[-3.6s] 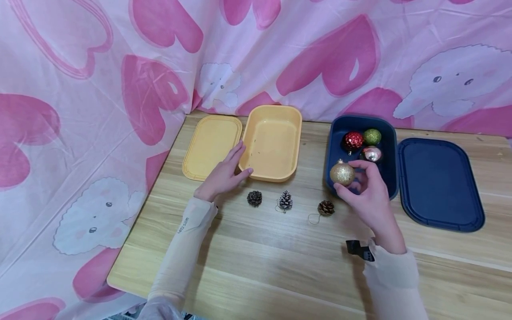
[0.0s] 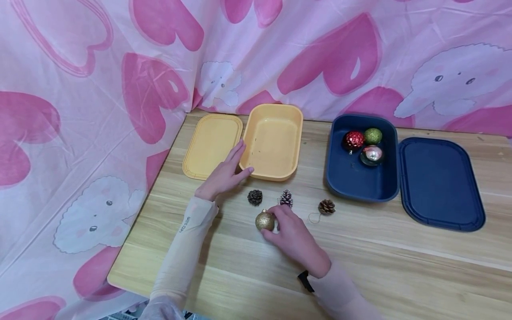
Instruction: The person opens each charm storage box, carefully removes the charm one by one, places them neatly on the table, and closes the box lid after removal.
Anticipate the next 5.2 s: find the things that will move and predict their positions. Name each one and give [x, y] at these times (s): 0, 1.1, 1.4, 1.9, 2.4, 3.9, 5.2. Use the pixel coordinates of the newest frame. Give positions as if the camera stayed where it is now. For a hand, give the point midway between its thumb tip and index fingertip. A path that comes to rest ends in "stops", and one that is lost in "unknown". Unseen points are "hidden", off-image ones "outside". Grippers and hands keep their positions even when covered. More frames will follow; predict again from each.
gold glitter bauble: [265, 221] [262, 217] stops
right hand: [265, 225] [262, 220] [263, 218] [263, 216] [265, 215] [264, 216] [264, 211]

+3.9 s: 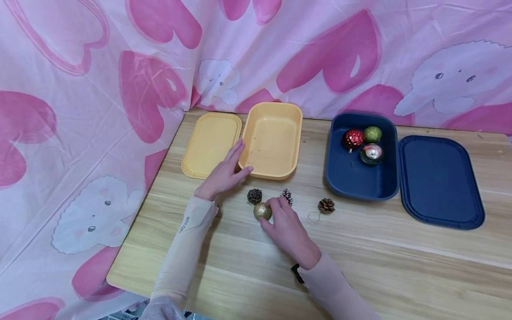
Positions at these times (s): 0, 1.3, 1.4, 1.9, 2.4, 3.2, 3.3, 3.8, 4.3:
right hand: [264, 215] [264, 210] [266, 208] [289, 187] [336, 164] [374, 155] [374, 155] [372, 155] [369, 158]

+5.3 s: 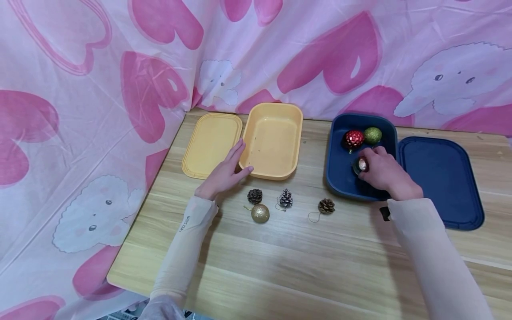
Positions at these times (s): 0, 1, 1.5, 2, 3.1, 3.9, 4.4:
shiny gold bauble: [362, 165] [362, 161] [361, 159] [363, 156] [354, 154] [333, 165] [321, 175]
right hand: [363, 165] [365, 158] [365, 156] [367, 153] [359, 151] [335, 165] [322, 176]

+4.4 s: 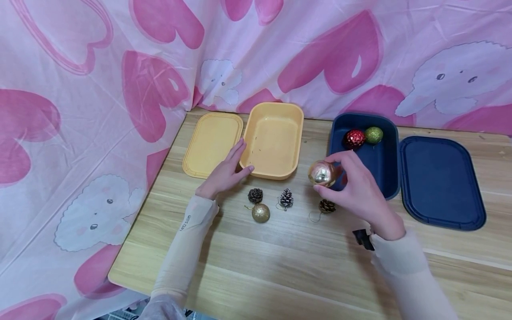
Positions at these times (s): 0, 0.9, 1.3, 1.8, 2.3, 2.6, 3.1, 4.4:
shiny gold bauble: [322, 174] [304, 196] [298, 207] [291, 220] [291, 225] [289, 229] [288, 230] [283, 225]
right hand: [322, 176] [302, 199] [296, 210] [291, 225] [289, 230] [288, 233] [287, 233] [284, 228]

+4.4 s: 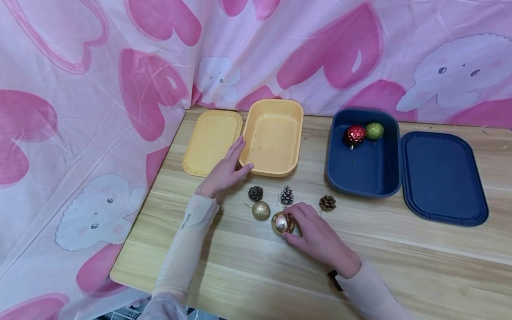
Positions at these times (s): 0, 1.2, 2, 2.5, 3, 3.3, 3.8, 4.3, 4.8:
right hand: [284, 226] [292, 219] [298, 215] [308, 203] [331, 181] [349, 163] [362, 142] [361, 142] [356, 142]

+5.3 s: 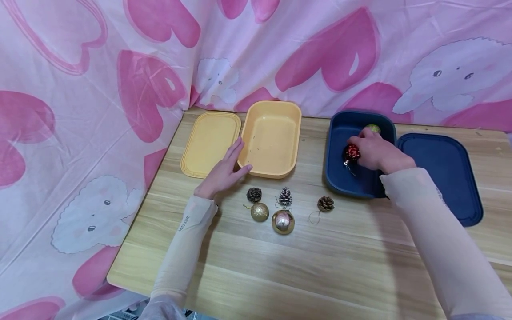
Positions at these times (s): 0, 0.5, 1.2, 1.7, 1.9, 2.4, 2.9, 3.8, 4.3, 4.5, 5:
right hand: [354, 150] [354, 154] [355, 161] [355, 163] [355, 163] [356, 160] [357, 157] [356, 155] [350, 158] stops

